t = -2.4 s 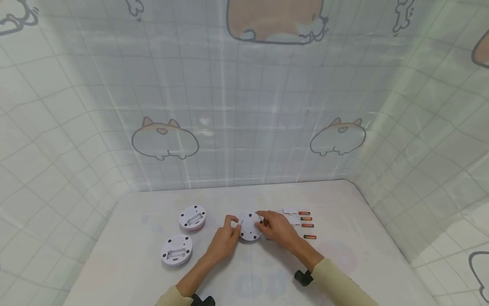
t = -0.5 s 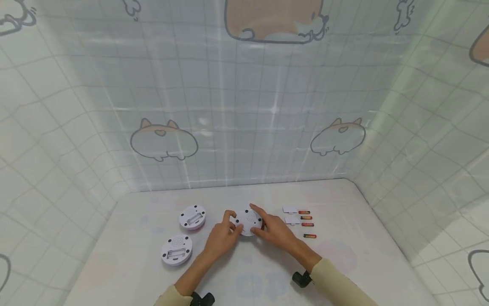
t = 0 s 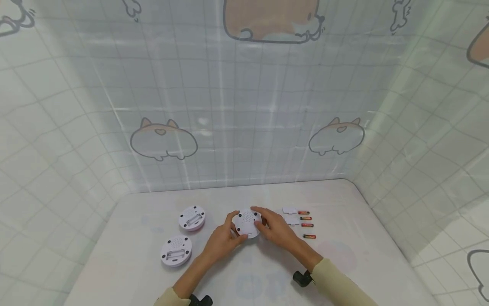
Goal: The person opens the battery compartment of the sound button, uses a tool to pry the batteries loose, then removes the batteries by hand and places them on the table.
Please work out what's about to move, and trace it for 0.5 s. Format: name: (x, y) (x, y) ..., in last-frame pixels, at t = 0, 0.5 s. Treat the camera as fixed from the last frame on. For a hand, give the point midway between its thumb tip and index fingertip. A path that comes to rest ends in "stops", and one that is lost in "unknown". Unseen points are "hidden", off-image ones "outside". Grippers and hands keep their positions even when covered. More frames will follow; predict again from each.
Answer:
right hand: (246, 218) (246, 228)

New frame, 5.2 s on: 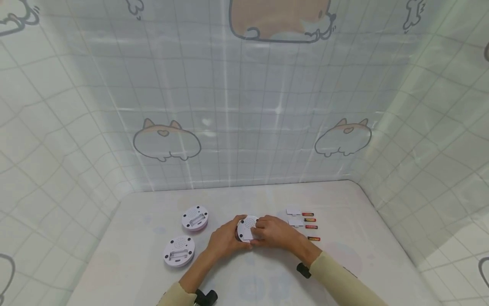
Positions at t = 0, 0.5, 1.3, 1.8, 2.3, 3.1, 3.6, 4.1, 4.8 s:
white battery cover: (249, 233) (249, 233) (270, 233) (292, 235) (295, 235) (296, 234) (295, 232) (295, 232) hidden
yellow-handled screwdriver: hidden hidden hidden (291, 246) (291, 246) (291, 246) (290, 244) (290, 244) (285, 232)
right hand: (245, 241) (244, 243) (267, 237) (290, 241) (293, 244) (295, 244) (289, 251) (287, 251) (284, 238)

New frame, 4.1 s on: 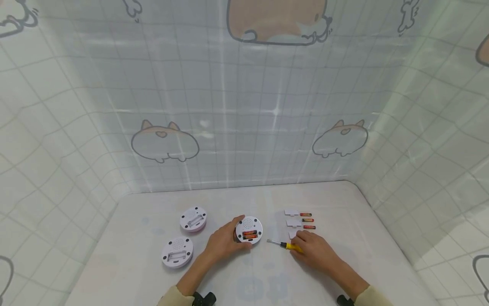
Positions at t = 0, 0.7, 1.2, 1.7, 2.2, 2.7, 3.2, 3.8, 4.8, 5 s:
yellow-handled screwdriver: (288, 246) (283, 234) (278, 234) (268, 236) (266, 233) (273, 231) (275, 231) (275, 229) (273, 234) (272, 234)
right hand: (285, 252) (281, 240) (272, 239) (263, 239) (264, 239) (267, 238) (267, 237) (268, 236) (265, 240) (265, 241)

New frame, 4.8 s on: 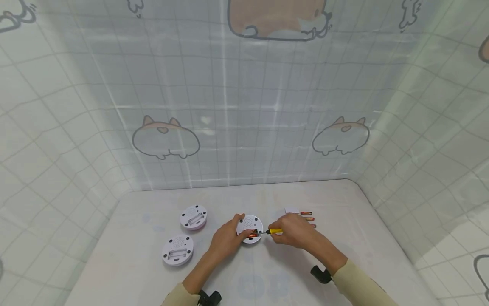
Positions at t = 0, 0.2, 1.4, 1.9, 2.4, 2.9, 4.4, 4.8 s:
yellow-handled screwdriver: (273, 231) (272, 231) (267, 232) (268, 232) (271, 231) (272, 231) (284, 248) (282, 257)
right hand: (265, 237) (265, 237) (262, 238) (261, 237) (263, 236) (263, 236) (279, 254) (278, 262)

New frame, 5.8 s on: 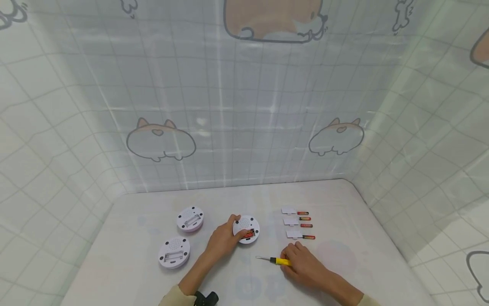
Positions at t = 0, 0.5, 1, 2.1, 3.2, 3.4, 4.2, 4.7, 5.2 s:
orange and black battery: (250, 231) (250, 231) (250, 231) (251, 232) (250, 232) (251, 232) (279, 231) (307, 226) (311, 230)
right hand: (275, 268) (275, 267) (271, 262) (247, 235) (247, 235) (248, 235) (278, 235) (307, 230) (310, 233)

